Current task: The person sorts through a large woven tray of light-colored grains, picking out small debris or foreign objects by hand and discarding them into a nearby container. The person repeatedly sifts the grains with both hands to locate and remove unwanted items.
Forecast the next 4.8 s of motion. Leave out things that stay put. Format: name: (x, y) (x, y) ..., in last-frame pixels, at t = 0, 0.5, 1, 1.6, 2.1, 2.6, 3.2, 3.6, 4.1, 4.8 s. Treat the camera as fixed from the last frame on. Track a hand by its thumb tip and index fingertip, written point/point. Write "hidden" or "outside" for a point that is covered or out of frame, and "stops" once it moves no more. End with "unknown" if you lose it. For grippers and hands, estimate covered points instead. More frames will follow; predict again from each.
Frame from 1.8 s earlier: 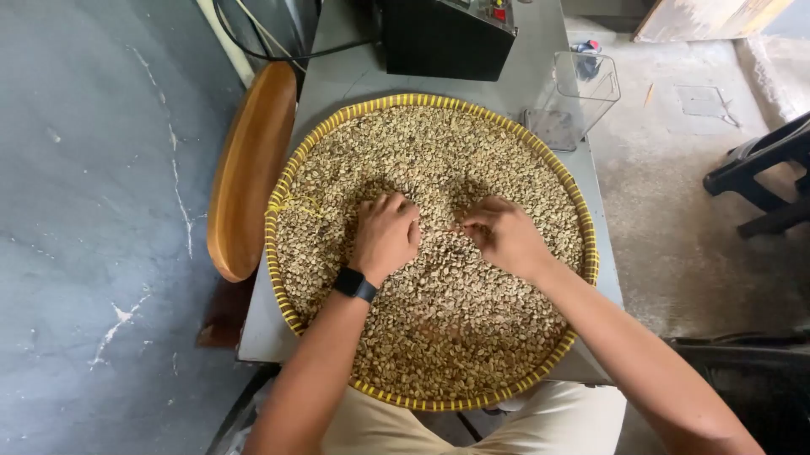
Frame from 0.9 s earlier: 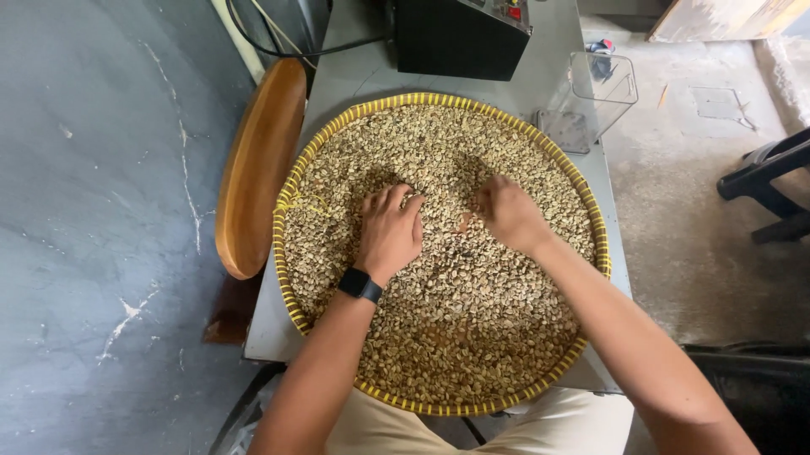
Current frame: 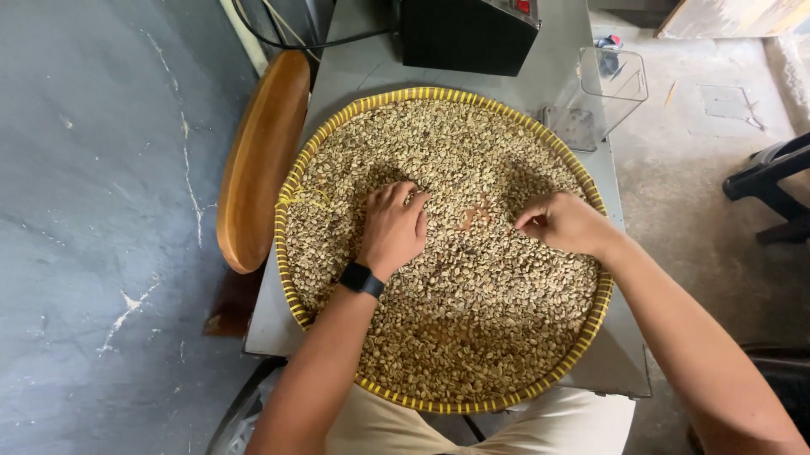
left hand: (420, 212)/(425, 196) (420, 213)/(425, 198) (422, 210)/(429, 199) (452, 256)/(453, 254) (440, 229)/(446, 224) (441, 234)/(445, 232) (434, 230)/(435, 232) (432, 222)/(435, 214) (453, 245)/(453, 245) (440, 271)/(446, 273)
right hand: (520, 232)/(513, 228) (521, 235)/(517, 230) (525, 238)/(523, 232) (474, 252)/(472, 254) (470, 257)/(471, 256) (567, 136)/(562, 130) (630, 78)/(628, 73) (617, 82)/(600, 72) (482, 267)/(483, 241) (488, 285)/(479, 279)

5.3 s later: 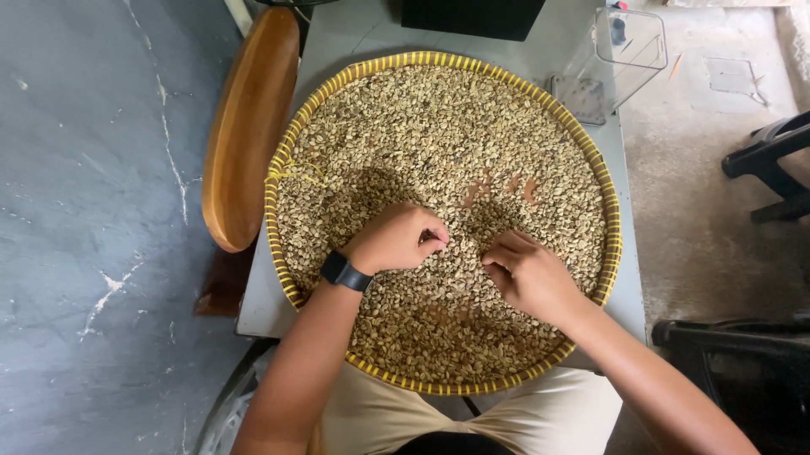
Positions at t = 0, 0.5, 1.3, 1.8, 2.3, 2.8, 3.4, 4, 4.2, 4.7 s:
small pale coffee bean: hidden hidden hidden hidden hidden (530, 253) (558, 241) (478, 204) (470, 217) (472, 223)
left hand: (441, 243)/(444, 245) (443, 223)/(441, 218) (438, 222)/(439, 221) (436, 220)/(438, 220) (437, 218)/(437, 220) (436, 218)/(437, 221) (435, 218)/(436, 221) (447, 214)/(453, 217) (460, 219)/(468, 211) (463, 222)/(474, 219)
right hand: (490, 271)/(485, 267) (663, 48)/(653, 53) (537, 264)/(520, 258) (526, 273)/(511, 268) (529, 274)/(520, 270) (535, 254)/(524, 251) (556, 240)/(552, 255) (482, 206)/(481, 226) (477, 223)/(479, 220) (472, 230)/(475, 222)

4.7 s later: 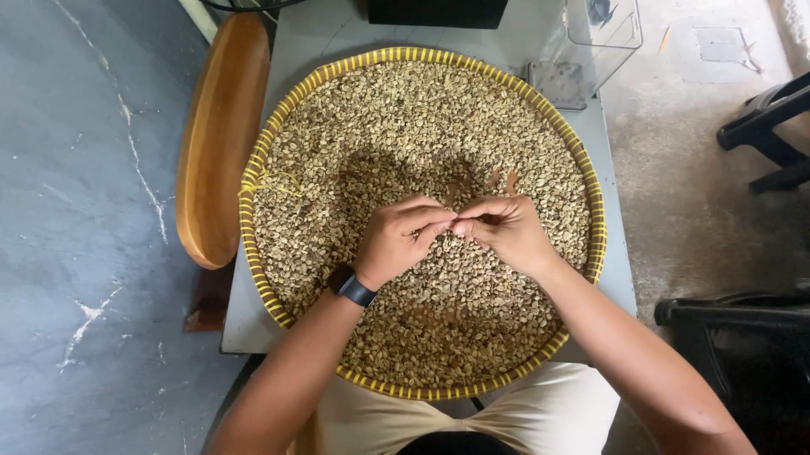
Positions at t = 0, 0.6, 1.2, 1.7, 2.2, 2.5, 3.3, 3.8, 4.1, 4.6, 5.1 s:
right hand: (454, 229)/(456, 220) (460, 230)/(457, 218) (458, 223)/(453, 215) (457, 217)/(453, 215) (458, 215)/(455, 211) (460, 218)/(453, 215) (460, 221)/(453, 217) (461, 221)/(453, 220) (458, 215)/(454, 213) (465, 215)/(454, 212) (464, 213)/(460, 213)

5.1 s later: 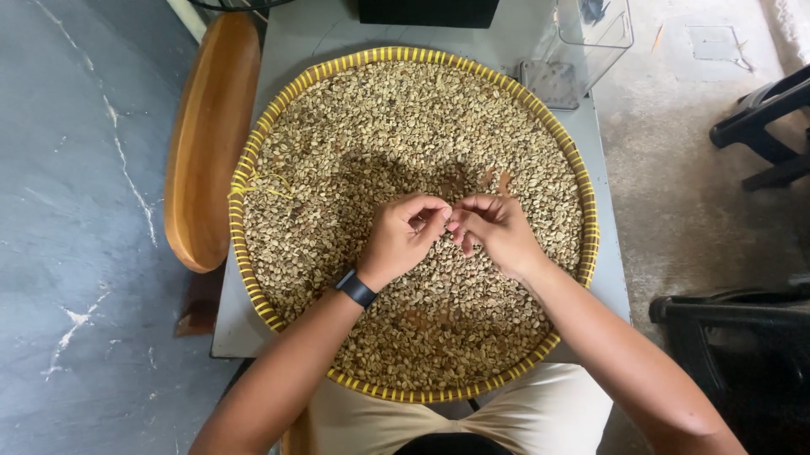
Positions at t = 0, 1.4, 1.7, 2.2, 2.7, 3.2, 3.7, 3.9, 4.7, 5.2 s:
right hand: (456, 215)/(451, 214) (456, 209)/(450, 210) (457, 212)/(448, 214) (455, 216)/(447, 217) (456, 215)/(448, 218) (456, 216)/(449, 209) (455, 220)/(448, 213) (455, 219)/(446, 214) (454, 219)/(448, 211) (483, 203)/(475, 201)

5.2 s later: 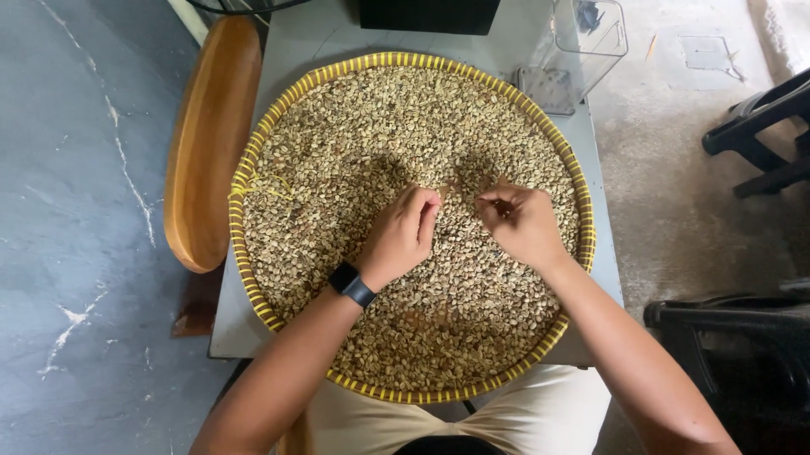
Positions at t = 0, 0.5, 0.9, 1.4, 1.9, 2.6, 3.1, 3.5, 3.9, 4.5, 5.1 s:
left hand: (432, 208)/(436, 206) (429, 207)/(433, 205) (447, 204)/(447, 203) (481, 196)/(481, 196) (470, 194)/(474, 193) (476, 188)/(479, 193) (477, 188)/(469, 197) (474, 177)/(471, 181) (491, 175)/(488, 174) (441, 194)/(437, 195) (393, 193)/(397, 190)
right hand: (483, 206)/(474, 203) (493, 190)/(483, 181) (510, 182)/(513, 156) (493, 197)/(497, 183) (524, 187)/(522, 169) (586, 160)/(582, 149) (577, 155)/(575, 143) (548, 166)/(540, 155) (497, 167)/(493, 174) (586, 136)/(582, 141) (599, 155)/(586, 144)

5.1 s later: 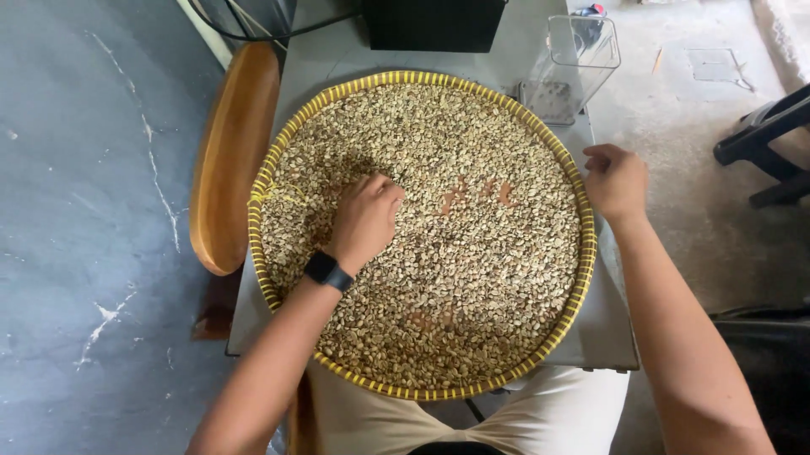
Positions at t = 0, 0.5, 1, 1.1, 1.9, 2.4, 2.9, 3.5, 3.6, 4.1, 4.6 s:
left hand: (397, 202)/(401, 199) (396, 211)/(400, 211) (398, 216)/(403, 216) (397, 214)/(404, 214) (386, 204)/(387, 193) (388, 200)/(379, 183) (385, 197)/(378, 182) (370, 177)/(330, 151) (378, 167)/(330, 135) (451, 264)/(439, 206) (394, 209)/(379, 186)
right hand: (597, 165)/(584, 154) (463, 236)/(449, 236) (425, 244)/(422, 241) (430, 234)/(424, 234) (525, 93)/(523, 85) (408, 184)/(402, 182) (512, 78)/(506, 74) (440, 212)/(448, 170) (437, 230)/(452, 183) (453, 206)/(468, 170) (461, 217)/(464, 193)

